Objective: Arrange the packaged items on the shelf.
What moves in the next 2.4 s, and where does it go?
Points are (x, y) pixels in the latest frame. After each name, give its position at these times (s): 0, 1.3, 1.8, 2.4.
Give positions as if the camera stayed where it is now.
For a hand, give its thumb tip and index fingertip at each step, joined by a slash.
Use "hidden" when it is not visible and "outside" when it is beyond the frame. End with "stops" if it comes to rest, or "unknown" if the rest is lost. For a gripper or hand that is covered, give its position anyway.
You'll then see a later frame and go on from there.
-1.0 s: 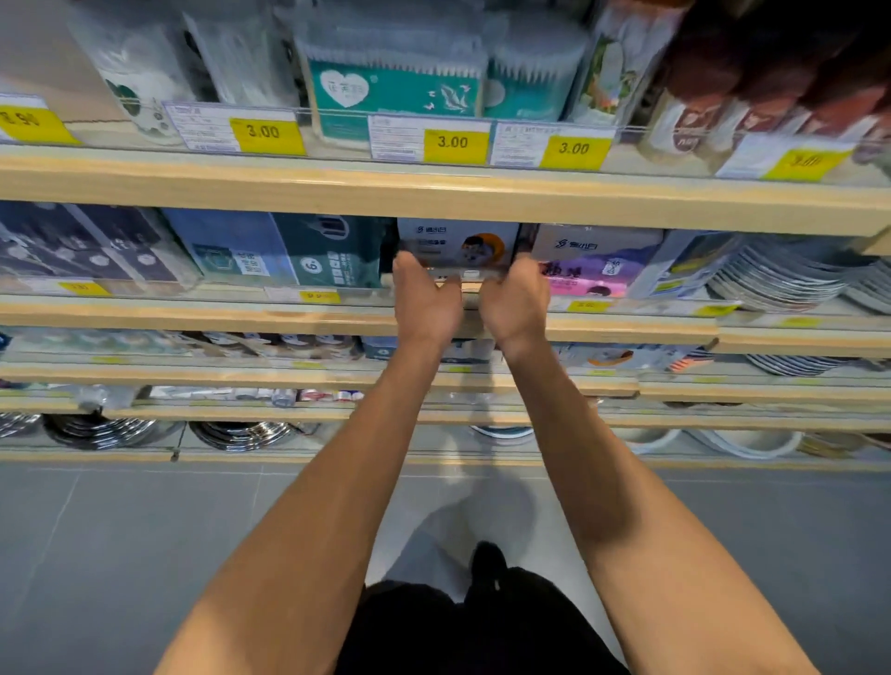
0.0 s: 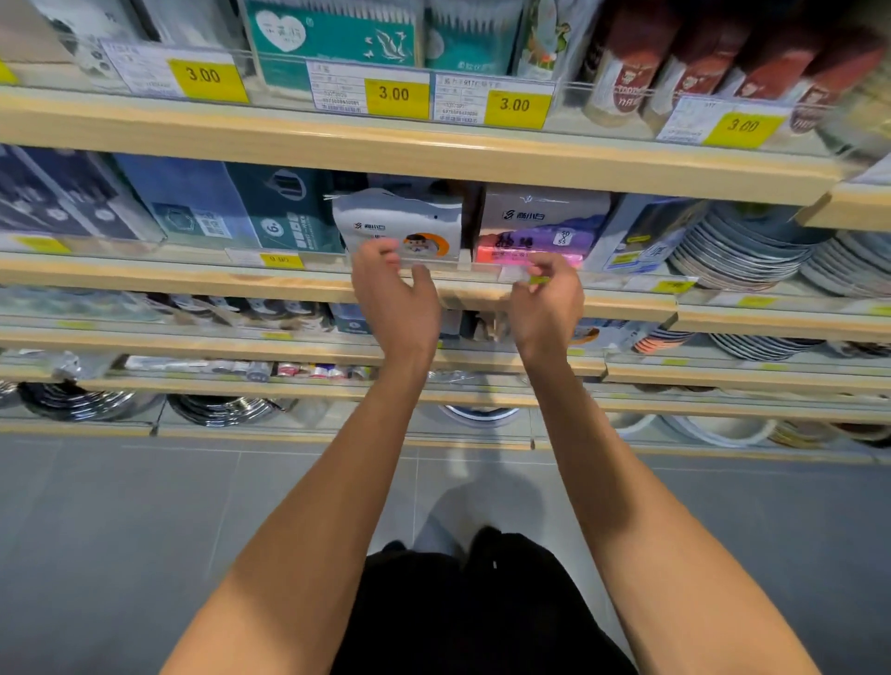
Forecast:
left hand: (413, 263)/(398, 244) (429, 245)/(421, 219) (572, 275)/(577, 267) (637, 272)/(606, 222)
right hand: (528, 285)/(530, 259) (574, 281)/(578, 256) (684, 277)/(694, 249) (678, 219)/(675, 240)

